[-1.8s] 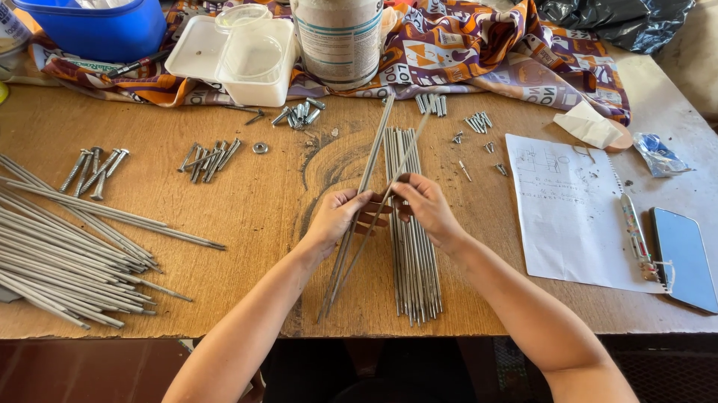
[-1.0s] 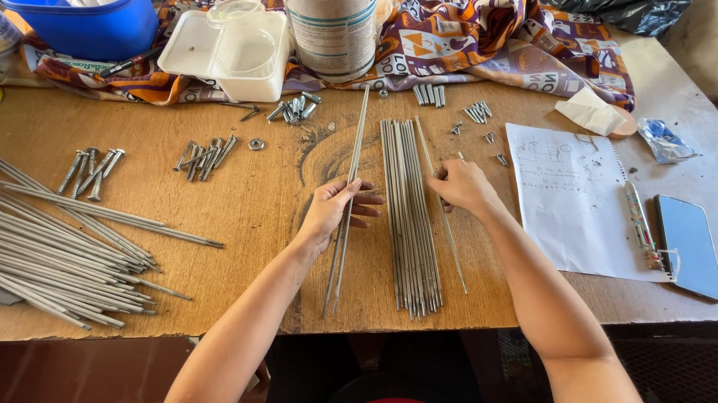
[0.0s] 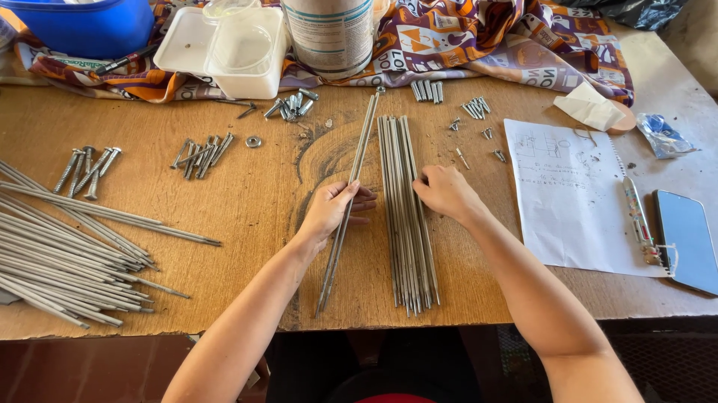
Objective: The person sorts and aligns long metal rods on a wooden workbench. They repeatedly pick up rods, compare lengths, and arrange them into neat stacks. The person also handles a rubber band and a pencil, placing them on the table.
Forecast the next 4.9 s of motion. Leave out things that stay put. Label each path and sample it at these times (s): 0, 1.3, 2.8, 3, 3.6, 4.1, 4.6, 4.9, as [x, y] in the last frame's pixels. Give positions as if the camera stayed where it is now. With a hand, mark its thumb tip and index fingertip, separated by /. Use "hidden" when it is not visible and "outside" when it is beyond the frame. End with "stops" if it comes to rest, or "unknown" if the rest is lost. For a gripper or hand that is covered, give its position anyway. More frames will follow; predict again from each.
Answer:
long metal rod: [351, 197] [384, 203] [420, 208] [422, 210] hidden hidden hidden hidden
long metal rod: [347, 199] [372, 215] [364, 207] [376, 198] [388, 211] hidden hidden hidden
left hand: [359, 181]/[370, 194] [378, 197]/[376, 212] [370, 195]/[358, 180] [380, 183]/[370, 179] [392, 203]/[384, 201] [391, 191]/[377, 192] stops
right hand: [416, 187]/[424, 197] [388, 181]/[380, 190] [406, 171]/[413, 178] [410, 172]/[418, 174] [422, 190]/[424, 180] [404, 182]/[401, 168] stops

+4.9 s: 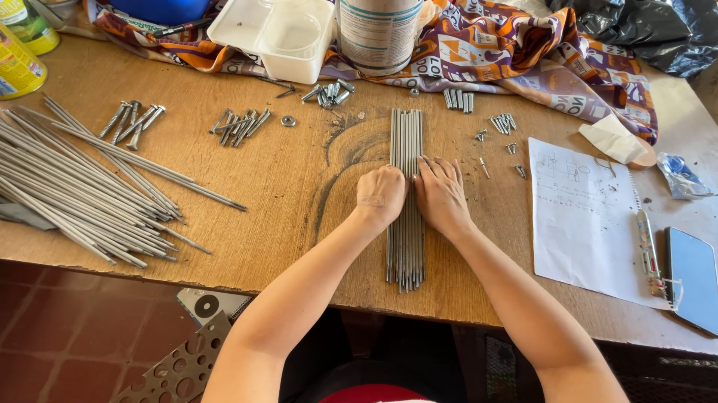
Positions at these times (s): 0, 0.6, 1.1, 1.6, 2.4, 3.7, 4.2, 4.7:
dark sandpaper piece: [22, 215] [22, 215] [22, 215] [11, 203] [34, 256] [399, 186] [408, 176] [466, 136]
handful of long metal rods: hidden hidden hidden [18, 201] outside [385, 192] [385, 187] [372, 203]
left hand: [402, 184]/[392, 188] [260, 167]/[249, 156] [64, 187]/outside [43, 205]/[24, 205] [5, 222]/[10, 229] [378, 196]/[385, 197] [379, 198]/[388, 171] [376, 223]/[386, 204]
right hand: [414, 178]/[419, 162] [406, 178]/[408, 163] [405, 184]/[408, 167] [404, 187]/[408, 170] [401, 189]/[404, 172] [403, 185]/[396, 179] [421, 167]/[413, 166] [493, 136]/[486, 137]

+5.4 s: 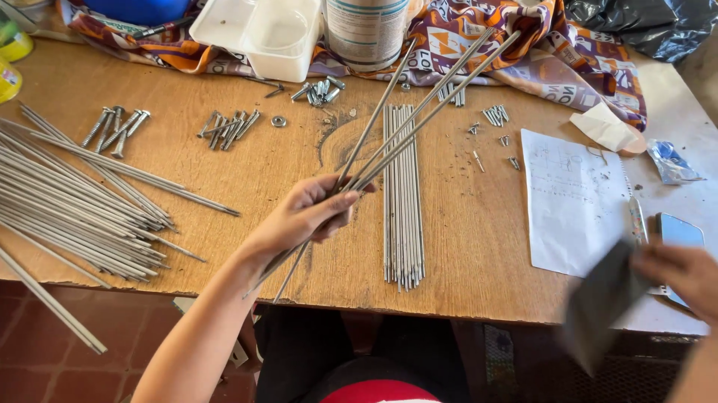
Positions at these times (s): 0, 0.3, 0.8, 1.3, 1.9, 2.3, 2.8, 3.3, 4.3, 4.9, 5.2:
short metal rod: hidden hidden [321, 197] [366, 118] [554, 152] [544, 145] stops
handful of long metal rods: [359, 177] [366, 143] [326, 120] [329, 114] [341, 122] [341, 121] [347, 133] [348, 132] [351, 140] [356, 146] [358, 146]
long metal rod: hidden hidden hidden hidden hidden hidden [366, 105] [393, 110] [411, 187] [403, 192] [403, 193]
left hand: [354, 199]/[375, 190] [381, 147]/[398, 147] [335, 115]/[343, 107] [338, 117]/[346, 118] [341, 118]/[361, 121] [344, 116]/[360, 117] [356, 125]/[368, 121] [358, 130]/[368, 128] [361, 132]/[371, 132] [367, 137]/[374, 137] [369, 139]/[374, 139]
right hand: [637, 251]/[627, 244] [596, 253]/[584, 239] [328, 216]/[330, 213] [409, 206]/[405, 203] [559, 177]/[560, 184] [480, 150]/[482, 145] [356, 94]/[362, 103] [398, 96]/[392, 97] [407, 175]/[411, 164] [396, 178]/[401, 166] [396, 181]/[398, 166]

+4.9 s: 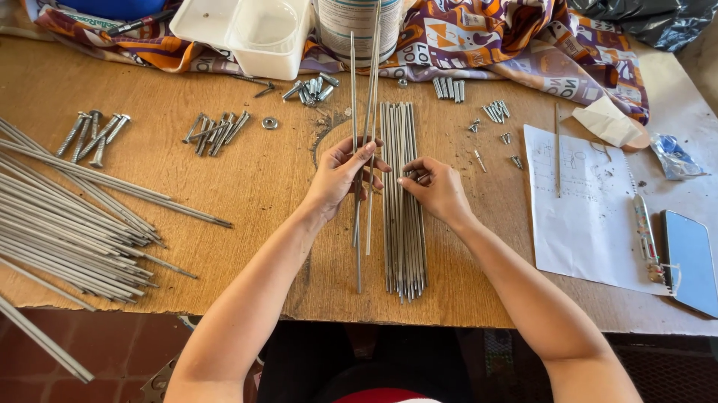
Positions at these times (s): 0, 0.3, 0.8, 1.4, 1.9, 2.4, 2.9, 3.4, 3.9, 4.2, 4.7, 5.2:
handful of long metal rods: [360, 154] [362, 154] [363, 156] [372, 176] [350, 156] [355, 163] [356, 165] [364, 181] [369, 187] [367, 184] [354, 180] [345, 175]
long metal rod: [374, 134] [374, 137] [375, 136] [410, 164] [493, 134] [406, 184] [406, 198] hidden hidden hidden hidden hidden
long metal rod: hidden hidden hidden [406, 147] [360, 133] [368, 135] [370, 140] [385, 159] [399, 171] [411, 162] [527, 79] [413, 176]
left hand: [372, 145]/[378, 144] [374, 147]/[379, 146] [376, 148]/[382, 145] [392, 167]/[402, 170] [360, 138]/[377, 140] [368, 144]/[381, 145] [370, 145]/[384, 148] [385, 160]/[399, 168] [390, 171]/[409, 183] [389, 165]/[412, 176] [372, 150]/[401, 163] [358, 142]/[378, 142]
right hand: [401, 184]/[405, 171] [401, 188]/[402, 171] [396, 185]/[399, 167] [427, 156]/[425, 151] [507, 117]/[511, 116] [405, 183]/[411, 178] [405, 181]/[409, 178] [410, 163]/[410, 152] [430, 154]/[426, 148] [443, 145]/[436, 139] [491, 124]/[490, 115] [411, 186]/[413, 180]

